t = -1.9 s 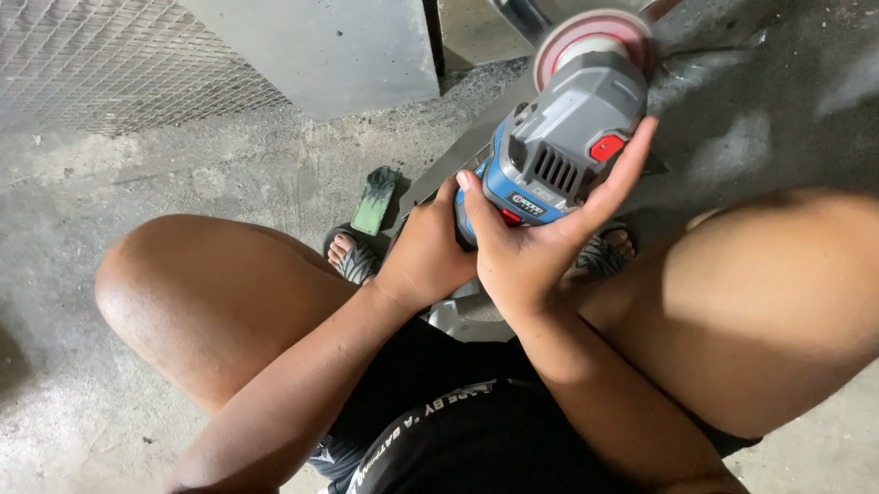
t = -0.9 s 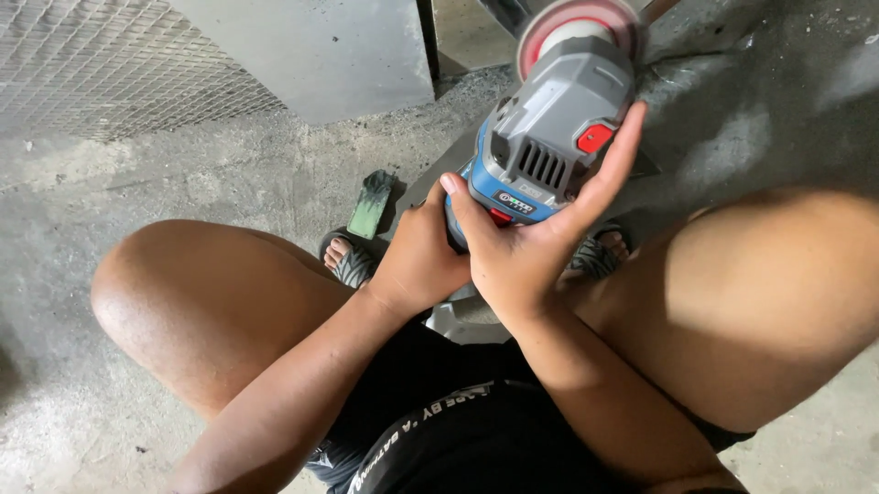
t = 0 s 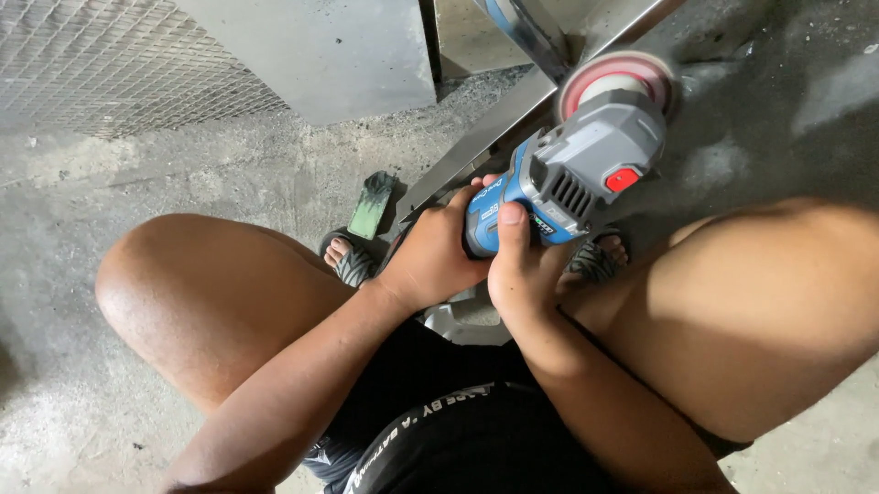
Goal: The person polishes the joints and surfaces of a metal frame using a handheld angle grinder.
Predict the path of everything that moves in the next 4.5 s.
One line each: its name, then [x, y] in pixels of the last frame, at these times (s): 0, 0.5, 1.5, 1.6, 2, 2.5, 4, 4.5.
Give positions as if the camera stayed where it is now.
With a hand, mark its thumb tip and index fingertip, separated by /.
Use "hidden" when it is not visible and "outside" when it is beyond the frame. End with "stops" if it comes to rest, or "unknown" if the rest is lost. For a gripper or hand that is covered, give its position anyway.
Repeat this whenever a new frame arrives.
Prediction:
blue and grey cordless angle grinder: [549, 181] [543, 177] [535, 171] [536, 170] [533, 168] [537, 165] [529, 169] [528, 164]
right hand: [509, 209]/[530, 166] [488, 186]/[533, 164] [502, 199]/[514, 160] [499, 199]/[514, 160] [503, 180]/[540, 157] [510, 194]/[521, 150] [491, 207]/[522, 151] [495, 201]/[511, 149]

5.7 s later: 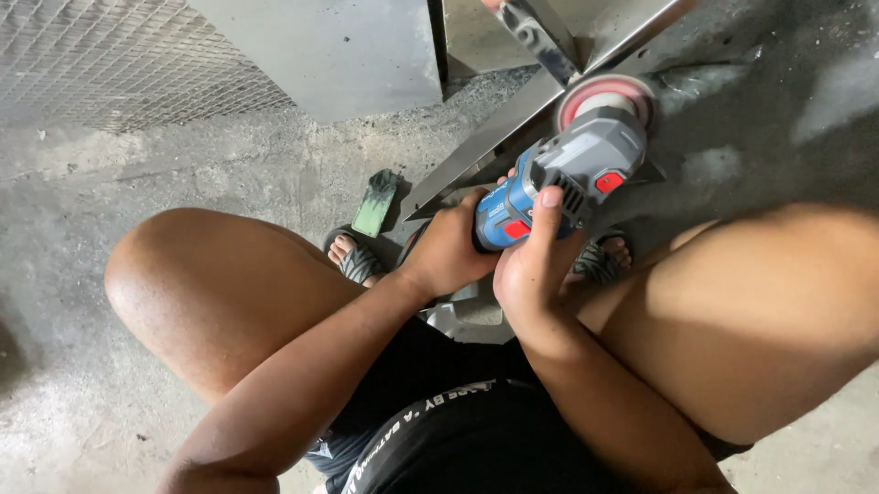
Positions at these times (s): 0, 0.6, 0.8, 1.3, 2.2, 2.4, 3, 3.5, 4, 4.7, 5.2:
right hand: [551, 184]/[551, 163] [552, 188]/[570, 158] [550, 191]/[575, 171] [549, 198]/[561, 164] [543, 201]/[552, 159] [529, 202]/[556, 149] [548, 193]/[573, 177] [534, 190]/[562, 167] [550, 187]/[567, 169] [552, 185]/[564, 161] [534, 174]/[563, 146]

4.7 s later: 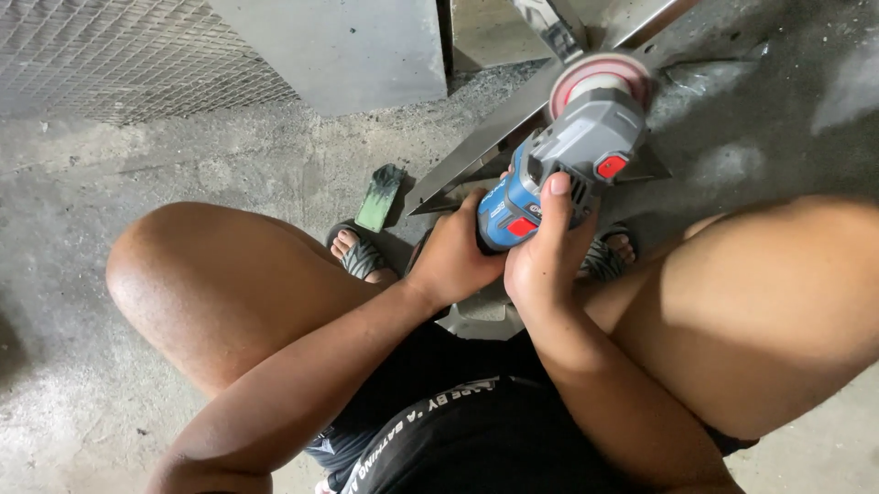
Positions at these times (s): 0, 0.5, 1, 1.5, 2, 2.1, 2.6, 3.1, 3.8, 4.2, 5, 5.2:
blue and grey cordless angle grinder: [548, 172] [539, 161] [542, 162] [556, 164] [546, 165] [549, 166] [538, 153] [520, 134] [532, 139] [523, 121] [545, 141] [543, 137]
left hand: [522, 252]/[492, 193] [513, 244]/[483, 186] [517, 244]/[490, 189] [527, 245]/[499, 188] [521, 247]/[490, 189] [523, 251]/[493, 193] [514, 242]/[482, 185] [499, 226]/[468, 174] [505, 233]/[475, 176] [501, 216]/[468, 161] [516, 229]/[486, 169] [514, 228]/[482, 169]
right hand: [555, 176]/[567, 151] [536, 164]/[566, 135] [533, 162]/[569, 138] [562, 164]/[583, 138] [551, 166]/[573, 139] [559, 167]/[574, 141] [533, 155]/[569, 129] [523, 156]/[542, 110] [528, 138]/[566, 111] [515, 120]/[561, 92] [576, 148]/[586, 114] [578, 155]/[553, 115]

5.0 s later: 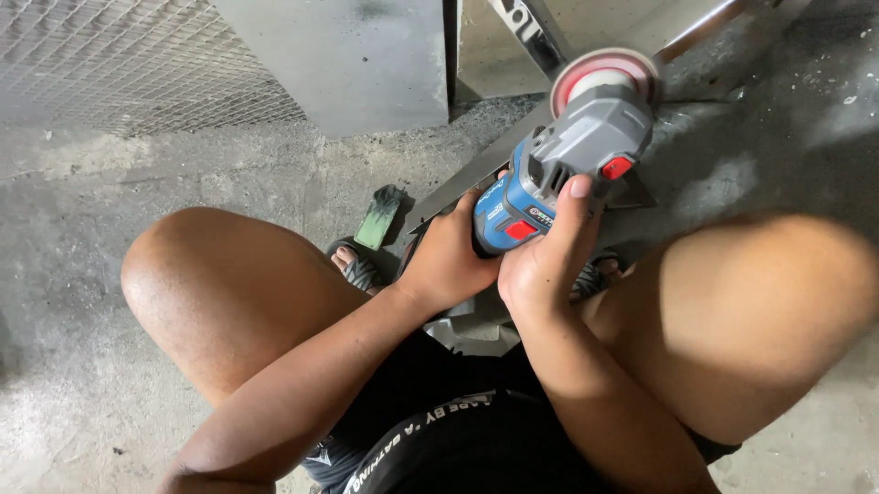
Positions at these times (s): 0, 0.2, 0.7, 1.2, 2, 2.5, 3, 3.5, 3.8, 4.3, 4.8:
blue and grey cordless angle grinder: [547, 170] [545, 166] [529, 152] [536, 189] [540, 188] [536, 179] [531, 170] [523, 164] [520, 162] [526, 174] [550, 192]
left hand: [516, 251]/[488, 193] [514, 250]/[485, 193] [501, 236]/[470, 182] [506, 262]/[486, 202] [503, 261]/[484, 204] [505, 256]/[478, 195] [507, 247]/[473, 189] [498, 247]/[466, 190] [494, 243]/[461, 186] [496, 256]/[465, 194] [513, 267]/[493, 208]
right hand: [576, 179]/[585, 148] [580, 186]/[556, 147] [538, 169]/[568, 128] [551, 187]/[572, 156] [557, 187]/[567, 162] [548, 184]/[566, 158] [538, 177]/[554, 148] [528, 174]/[553, 140] [517, 168]/[545, 136] [510, 214]/[544, 147] [568, 188]/[567, 169]

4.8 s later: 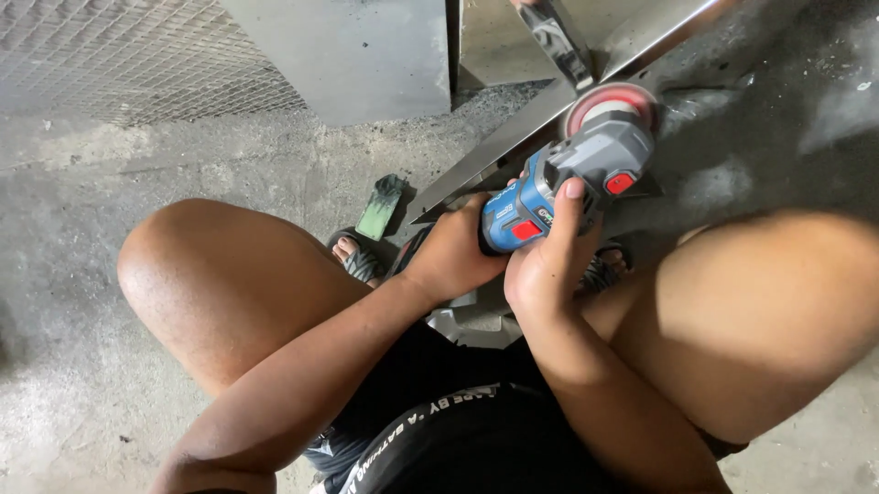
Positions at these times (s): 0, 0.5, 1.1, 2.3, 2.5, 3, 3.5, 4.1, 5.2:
blue and grey cordless angle grinder: [554, 181] [551, 183] [542, 174] [552, 178] [556, 182] [554, 175] [547, 164] [538, 150] [537, 141]
left hand: [516, 258]/[495, 198] [517, 260]/[494, 201] [510, 254]/[487, 194] [519, 253]/[495, 196] [522, 256]/[498, 198] [524, 257]/[495, 196] [524, 246]/[488, 183] [512, 242]/[480, 186] [515, 236]/[482, 180]
right hand: [573, 177]/[572, 158] [570, 177]/[574, 160] [549, 171]/[570, 150] [564, 174]/[589, 148] [574, 176]/[590, 154] [566, 171]/[586, 147] [544, 168]/[589, 136] [537, 150]/[578, 121] [544, 133]/[582, 117]

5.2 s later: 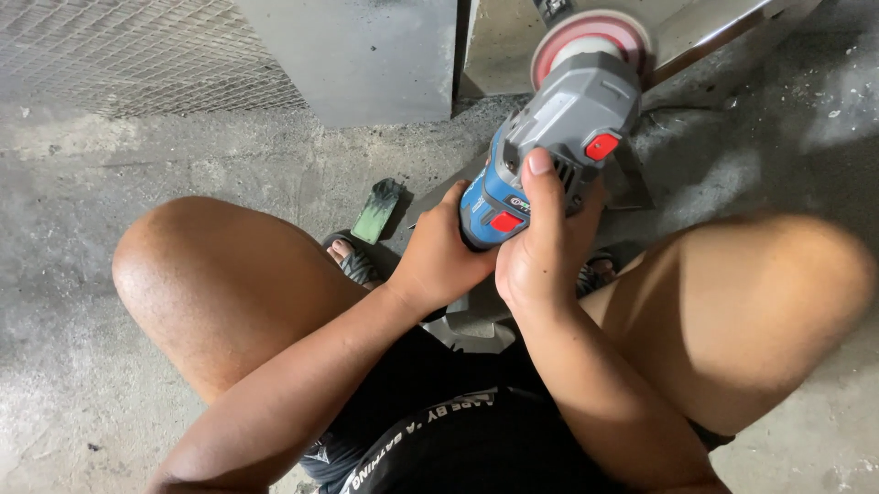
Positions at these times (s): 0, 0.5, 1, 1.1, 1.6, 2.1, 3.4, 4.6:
blue and grey cordless angle grinder: [536, 156] [550, 171] [544, 183] [541, 180] [545, 182] [549, 194] [605, 235] outside
left hand: [511, 247]/[480, 192] [523, 258]/[497, 202] [515, 262]/[493, 201] [511, 261]/[485, 197] [507, 259]/[488, 200] [496, 271]/[488, 206] [570, 356]/[545, 303] [510, 342]/[493, 340]
right hand: [545, 149]/[578, 135] [558, 163]/[585, 147] [529, 194]/[586, 155] [533, 211]/[573, 154] [526, 204]/[555, 154] [549, 207]/[544, 169] [676, 234]/[594, 192] [850, 220]/[853, 129]

